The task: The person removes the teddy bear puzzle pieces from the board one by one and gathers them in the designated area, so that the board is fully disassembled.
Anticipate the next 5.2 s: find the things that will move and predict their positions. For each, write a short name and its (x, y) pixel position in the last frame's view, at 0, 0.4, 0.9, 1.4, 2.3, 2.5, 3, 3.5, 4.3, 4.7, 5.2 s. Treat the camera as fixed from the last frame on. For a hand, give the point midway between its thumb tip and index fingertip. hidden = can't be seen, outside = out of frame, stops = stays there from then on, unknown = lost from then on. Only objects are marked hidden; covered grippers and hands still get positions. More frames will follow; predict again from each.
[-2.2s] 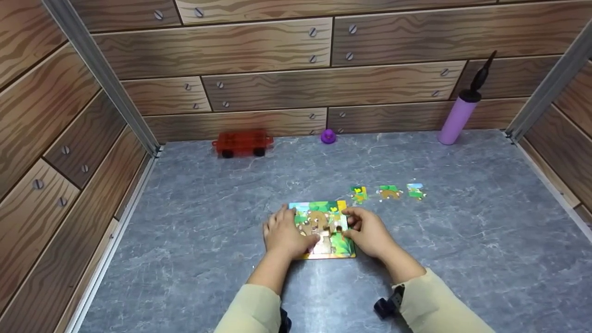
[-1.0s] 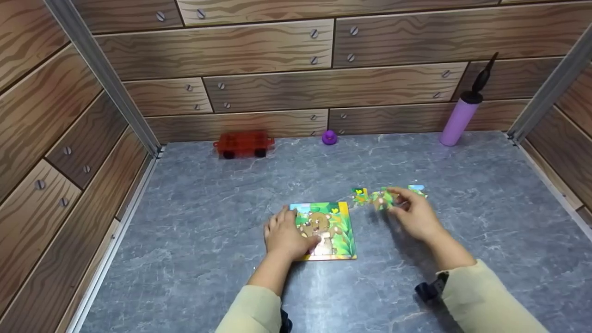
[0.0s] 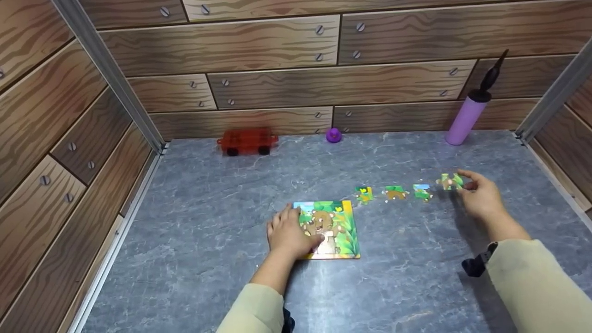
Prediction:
right hand: (462, 184) (464, 188) (463, 192) (462, 192) (451, 190) (439, 186) (395, 189) (357, 208) (337, 232) stops

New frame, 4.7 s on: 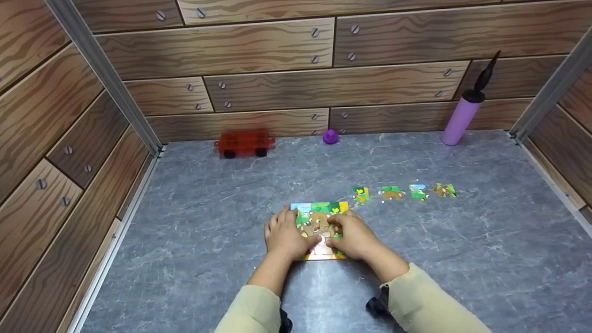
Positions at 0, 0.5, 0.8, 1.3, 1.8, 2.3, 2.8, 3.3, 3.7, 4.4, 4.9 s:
brown bear face puzzle piece: (320, 228) (320, 228) (320, 228) (321, 228) (321, 227) (321, 225) (321, 224) (330, 225) (347, 222) (364, 221) (367, 223)
right hand: (334, 233) (334, 233) (334, 234) (335, 234) (335, 234) (335, 232) (336, 229) (343, 228) (361, 223) (378, 223) (379, 225)

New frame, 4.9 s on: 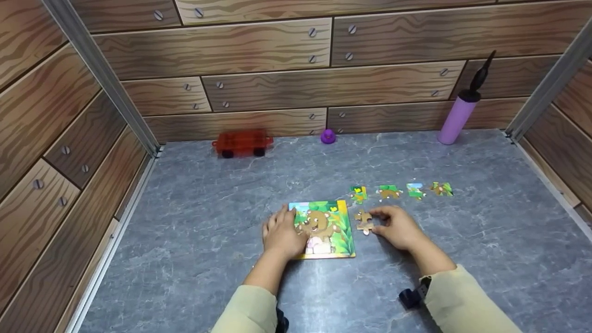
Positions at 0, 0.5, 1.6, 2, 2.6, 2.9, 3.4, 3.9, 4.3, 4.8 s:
right hand: (377, 223) (376, 224) (367, 220) (338, 226) (322, 238) (322, 239) (321, 240) (322, 239) (321, 232) (323, 232)

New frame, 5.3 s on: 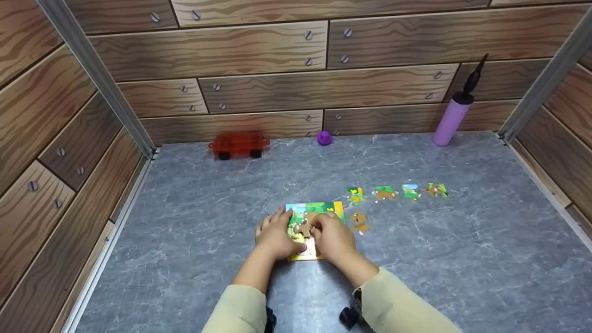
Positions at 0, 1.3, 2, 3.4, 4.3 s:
brown and pale green puzzle piece with bear arm: (302, 228) (346, 216) (385, 215) (394, 220) (393, 221)
right hand: (320, 230) (364, 218) (401, 216) (410, 223) (392, 221)

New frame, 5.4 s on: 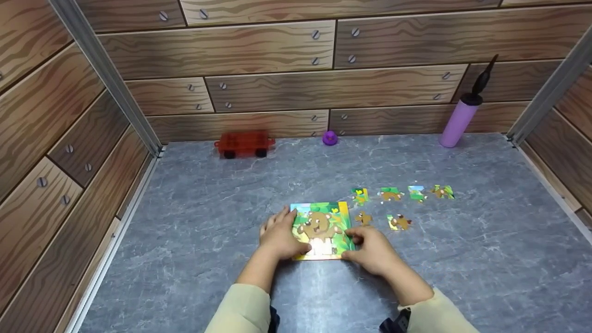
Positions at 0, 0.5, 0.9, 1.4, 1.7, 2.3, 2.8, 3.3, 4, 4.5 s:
green leafy corner puzzle piece: (343, 245) (343, 245) (343, 245) (343, 245) (343, 245) (342, 243) (349, 240) (372, 228) (403, 218) (425, 216)
right hand: (351, 245) (350, 248) (350, 248) (351, 248) (351, 247) (351, 249) (359, 243) (383, 233) (414, 223) (433, 220)

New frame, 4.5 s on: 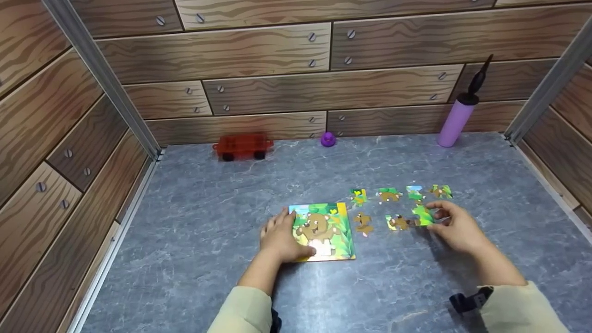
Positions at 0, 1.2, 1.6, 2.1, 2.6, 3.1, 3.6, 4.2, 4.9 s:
right hand: (432, 220) (438, 223) (434, 223) (397, 225) (349, 244) (335, 248) stops

